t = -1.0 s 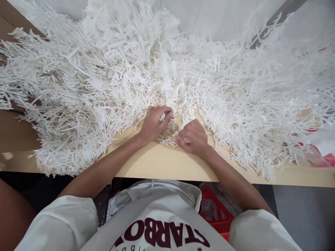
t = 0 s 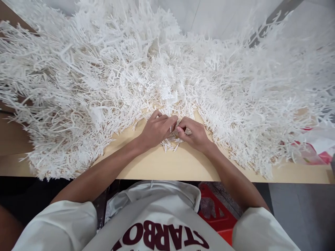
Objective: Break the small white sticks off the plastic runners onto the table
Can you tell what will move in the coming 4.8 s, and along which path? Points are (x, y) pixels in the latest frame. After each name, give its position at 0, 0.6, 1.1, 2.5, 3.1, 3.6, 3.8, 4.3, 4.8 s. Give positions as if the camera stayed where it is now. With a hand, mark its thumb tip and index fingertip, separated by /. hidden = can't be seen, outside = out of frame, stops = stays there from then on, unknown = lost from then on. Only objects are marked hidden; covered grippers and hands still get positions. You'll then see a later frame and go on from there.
white plastic runner with sticks: (175, 128) (176, 125) (177, 130) (174, 126) (177, 126) (175, 115) (166, 111) (170, 104) (174, 107)
left hand: (174, 123)/(176, 123) (174, 123)/(175, 123) (176, 127)/(176, 130) (171, 122)/(177, 122) (170, 121)/(176, 121) (168, 113)/(173, 113) (163, 103)/(164, 103) (170, 104)/(171, 101) (165, 110)/(175, 102)
right hand: (177, 129)/(180, 133) (178, 124)/(179, 126) (178, 129)/(183, 137) (177, 124)/(179, 127) (183, 125)/(185, 134) (180, 115)/(182, 123) (174, 119)/(180, 126) (184, 102)/(185, 102) (179, 108)/(177, 106)

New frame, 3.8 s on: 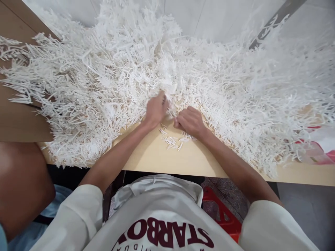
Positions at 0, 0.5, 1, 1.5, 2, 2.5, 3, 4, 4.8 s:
white plastic runner with sticks: (169, 109) (173, 101) (177, 105) (180, 109) (178, 104) (176, 104) (178, 106) (174, 104) (170, 103)
left hand: (167, 102)/(168, 102) (174, 102)/(174, 99) (168, 107)/(178, 101) (173, 107)/(176, 105) (175, 104)/(175, 99) (177, 104)/(174, 104) (173, 107)/(176, 103) (176, 102)/(172, 103) (173, 102)/(171, 101)
right hand: (177, 115)/(183, 123) (186, 99)/(187, 100) (181, 105)/(180, 104) (183, 107)/(182, 110) (187, 106)/(190, 114) (179, 108)/(179, 109) (183, 107)/(184, 113) (178, 112)/(178, 109) (177, 121)/(181, 127)

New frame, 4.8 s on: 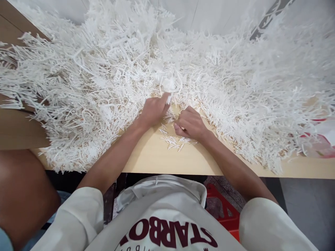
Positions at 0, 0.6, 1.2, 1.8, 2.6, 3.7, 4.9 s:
white plastic runner with sticks: (169, 101) (175, 107) (176, 103) (173, 109) (174, 109) stops
left hand: (172, 100)/(169, 99) (173, 110)/(178, 96) (173, 103)/(173, 101) (174, 106)/(170, 106) (174, 106)/(171, 106) (175, 108)/(176, 105) (177, 108)/(175, 104)
right hand: (177, 120)/(181, 125) (178, 109)/(177, 107) (180, 107)/(179, 101) (180, 109)/(183, 117) (179, 107)/(181, 113) (181, 108)/(181, 109) (182, 107)/(182, 109)

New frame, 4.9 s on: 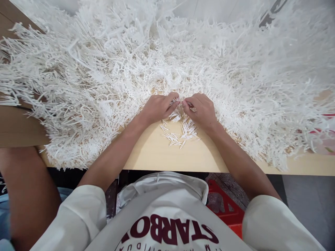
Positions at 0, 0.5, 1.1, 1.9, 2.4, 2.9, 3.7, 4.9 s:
left hand: (178, 103)/(177, 99) (178, 102)/(173, 101) (179, 102)/(174, 101) (172, 99)/(174, 103) (173, 98)/(174, 95) (177, 103)/(174, 104) stops
right hand: (184, 103)/(184, 104) (183, 110)/(181, 107) (185, 102)/(185, 104) (181, 109)/(182, 114) (182, 102)/(183, 108) (189, 100)/(183, 91) (183, 107)/(181, 100) (186, 104)/(184, 95)

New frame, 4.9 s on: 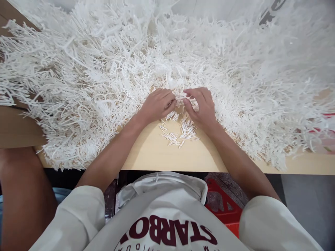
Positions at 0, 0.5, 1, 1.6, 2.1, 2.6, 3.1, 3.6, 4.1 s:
white plastic runner with sticks: (181, 100) (176, 110) (177, 105) (168, 105) (175, 96) (176, 96) (176, 100) (174, 106) (165, 97)
left hand: (176, 101)/(172, 104) (175, 101)/(170, 105) (176, 102)/(172, 104) (171, 92)/(166, 100) (174, 99)/(178, 82) (172, 96)/(174, 82) (171, 96)/(175, 94) (173, 101)/(176, 99) (166, 90)/(167, 92)
right hand: (185, 103)/(183, 94) (177, 112)/(180, 118) (180, 105)/(181, 103) (166, 130)/(174, 134) (180, 102)/(182, 97) (182, 102)/(180, 94) (180, 102)/(180, 100) (178, 106)/(183, 109) (177, 114)/(180, 119)

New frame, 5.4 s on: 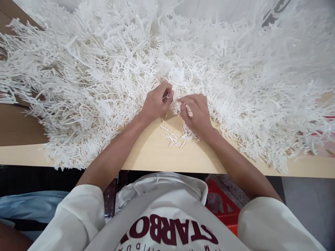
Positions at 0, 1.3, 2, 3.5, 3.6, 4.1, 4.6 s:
white plastic runner with sticks: (173, 102) (180, 104) (178, 98) (184, 112) (183, 110) (176, 103) (176, 107)
left hand: (172, 92)/(172, 91) (175, 102)/(181, 101) (174, 99)/(175, 95) (175, 108)/(177, 110) (173, 105)/(174, 105) (179, 105)/(174, 104) (177, 103)/(172, 103)
right hand: (182, 109)/(177, 105) (187, 101)/(190, 109) (190, 99)/(190, 95) (189, 114)/(193, 117) (188, 119)/(191, 122) (180, 107)/(179, 102) (179, 114)/(184, 121)

